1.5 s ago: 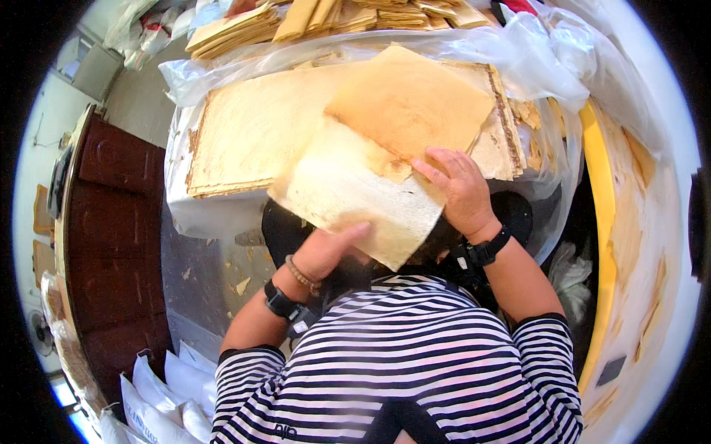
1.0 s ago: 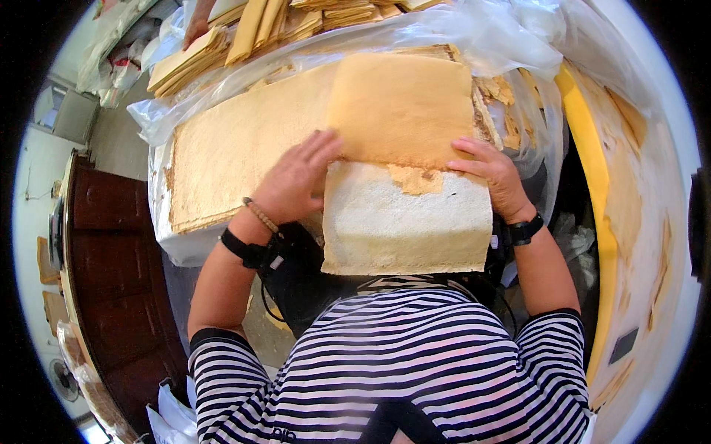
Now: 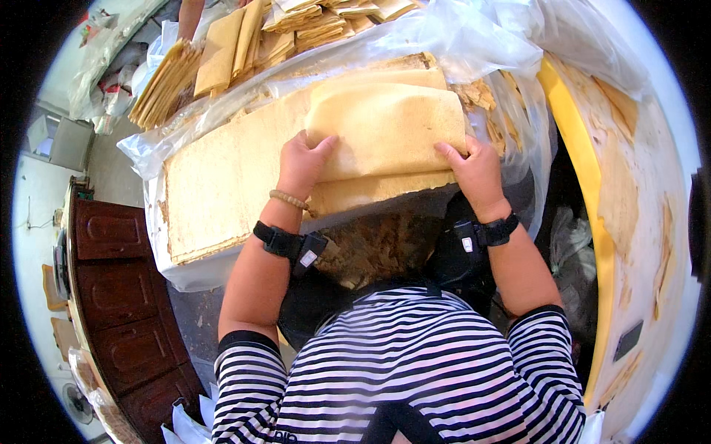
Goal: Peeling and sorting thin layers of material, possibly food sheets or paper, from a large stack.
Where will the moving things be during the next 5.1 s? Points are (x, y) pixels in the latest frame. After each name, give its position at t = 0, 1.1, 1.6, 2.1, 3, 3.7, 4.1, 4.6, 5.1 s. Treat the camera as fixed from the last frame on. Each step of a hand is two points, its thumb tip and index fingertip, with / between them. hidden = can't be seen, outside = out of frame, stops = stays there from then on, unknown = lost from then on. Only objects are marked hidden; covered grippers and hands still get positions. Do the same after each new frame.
thin yellow tofu skin sheet: (384, 128) (382, 121) (386, 154) (384, 155) (379, 150) (378, 144) (377, 136) (230, 16) (232, 49)
left hand: (333, 137)/(325, 137) (410, 143)/(403, 108) (325, 190)/(331, 179) (327, 150)/(315, 148) (412, 199)/(394, 140) (371, 177)/(371, 142) (370, 163)/(371, 137) (231, 46)/(227, 43) (394, 171)/(398, 137)
right hand: (437, 147)/(444, 143) (404, 180)/(402, 140) (463, 171)/(454, 160) (447, 141)/(462, 153) (397, 159)/(396, 126) (384, 156)/(378, 128) (388, 147)/(378, 124) (416, 136)/(407, 125) (504, 100)/(488, 90)

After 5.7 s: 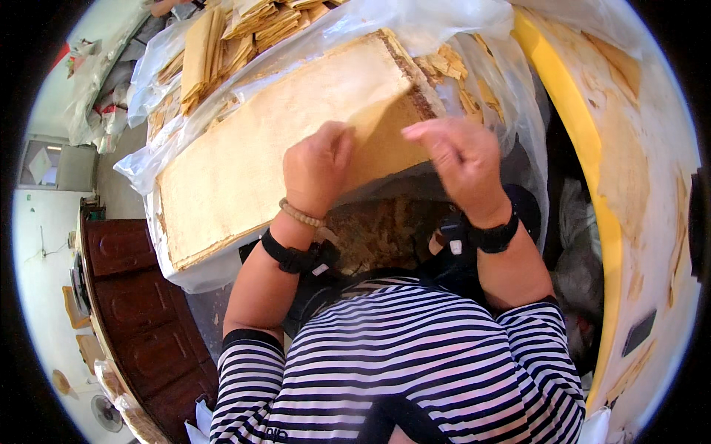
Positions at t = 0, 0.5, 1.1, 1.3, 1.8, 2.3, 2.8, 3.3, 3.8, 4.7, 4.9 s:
thin yellow tofu skin sheet: (278, 139) (278, 139) (274, 149) (268, 150) (287, 143) (277, 152) (240, 150) (197, 141) (164, 118) (261, 172) (260, 187)
left hand: (355, 137)/(349, 134) (332, 111)/(324, 114) (362, 161)/(362, 142) (385, 201)/(386, 180) (386, 188)/(367, 160) (392, 184)/(377, 174) (312, 159)/(292, 138) (285, 156)/(271, 138) (199, 160)/(209, 152) (214, 260)/(214, 253) (227, 273)/(230, 266)
right hand: (430, 127)/(421, 122) (383, 159)/(382, 142) (375, 141)/(373, 139) (410, 86)/(378, 109) (385, 33)/(378, 38) (390, 68)/(386, 72) (232, 24)/(240, 37) unknown

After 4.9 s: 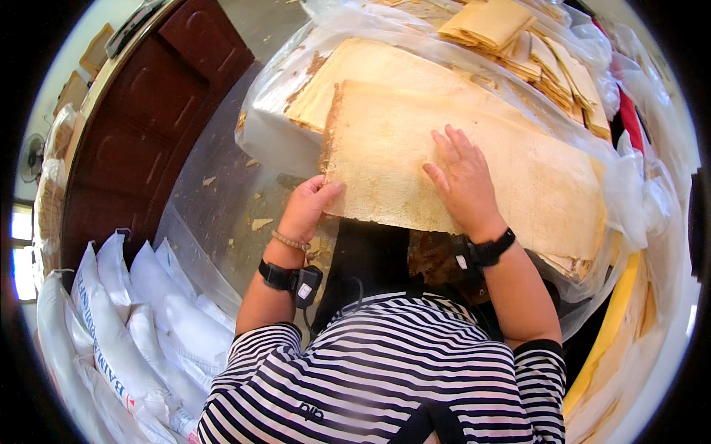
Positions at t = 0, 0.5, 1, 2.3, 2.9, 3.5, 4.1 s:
thin yellow tofu skin sheet: (455, 161) (457, 163) (460, 164) (461, 168) (441, 147) (427, 128) (427, 128)
torn scrap of tofu skin: (609, 361) (609, 361) (609, 361) (609, 361) (609, 361) (609, 361) (612, 376)
left hand: (336, 178)/(339, 175) (303, 153)/(309, 158) (319, 136)/(327, 153) (276, 93)/(265, 95) (274, 95)/(276, 99) (246, 79)/(234, 77) (432, 153)/(442, 148)
right hand: (433, 165)/(441, 135) (421, 171)/(425, 140) (423, 171)/(427, 140) (420, 172)/(423, 140) (422, 188)/(422, 168) (552, 286)/(545, 279) (597, 381)/(610, 371)

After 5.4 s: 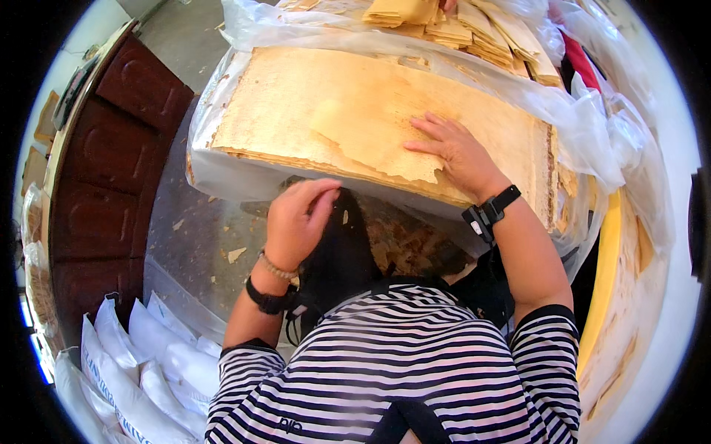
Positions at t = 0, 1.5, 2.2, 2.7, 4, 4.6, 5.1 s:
thin yellow tofu skin sheet: (372, 111) (375, 115) (379, 115) (390, 135) (380, 125) (384, 129) (400, 133)
torn scrap of tofu skin: (378, 153) hidden hidden (412, 155) hidden hidden hidden
left hand: (330, 193)/(335, 181) (394, 137)/(392, 123) (362, 109)/(354, 94) (260, 168)/(259, 171) (482, 127)/(477, 105) (444, 141)/(441, 111) (410, 170)/(402, 145)
right hand: (447, 155)/(411, 141) (415, 123)/(411, 114) (452, 121)/(453, 125) (502, 154)/(513, 140) (489, 138)/(481, 126) (514, 142)/(525, 119) (511, 168)/(514, 156)

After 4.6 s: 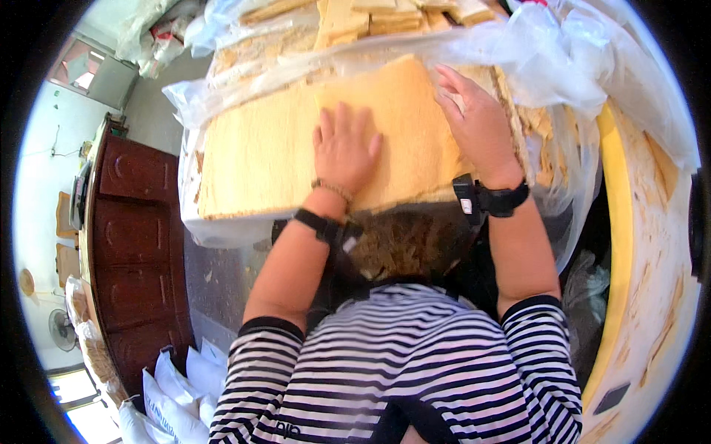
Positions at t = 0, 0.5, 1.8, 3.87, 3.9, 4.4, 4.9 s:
thin yellow tofu skin sheet: (355, 133) (376, 139) (391, 134) (410, 172) (411, 172) (418, 157) (408, 146)
left hand: (378, 135)/(365, 106) (342, 182)/(329, 160) (355, 177)/(377, 149) (417, 159)/(428, 161) (416, 158)/(428, 162) (346, 182)/(367, 166) (369, 161)/(365, 160)
right hand: (443, 106)/(446, 75) (458, 134)/(464, 117) (418, 207)/(413, 171) (485, 185)/(472, 177) (485, 184)/(472, 175) (476, 147)/(487, 151) (476, 153)/(487, 150)

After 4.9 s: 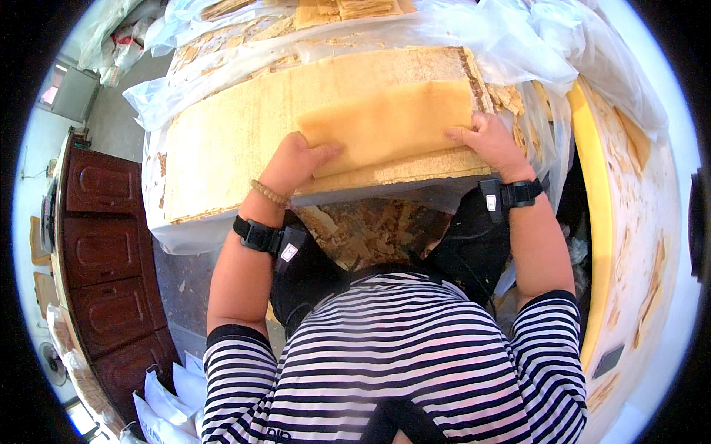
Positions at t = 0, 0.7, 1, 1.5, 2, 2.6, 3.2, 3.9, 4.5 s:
thin yellow tofu skin sheet: (383, 125) (367, 120) (382, 123) (399, 117) (390, 113) (403, 93) outside outside outside
left hand: (340, 146)/(335, 146) (337, 123)/(316, 106) (383, 155)/(369, 107) (384, 125)/(373, 94) (360, 123)/(348, 91) (355, 132)/(342, 124) outside (424, 179)/(427, 135) (421, 165)/(433, 145)
right hand: (450, 133)/(459, 130) (381, 142)/(377, 111) (405, 129)/(405, 98) (405, 126)/(409, 96) (406, 132)/(413, 100) (412, 136)/(423, 96) (432, 135)/(441, 101) (543, 146)/(528, 135) (525, 142)/(504, 146)

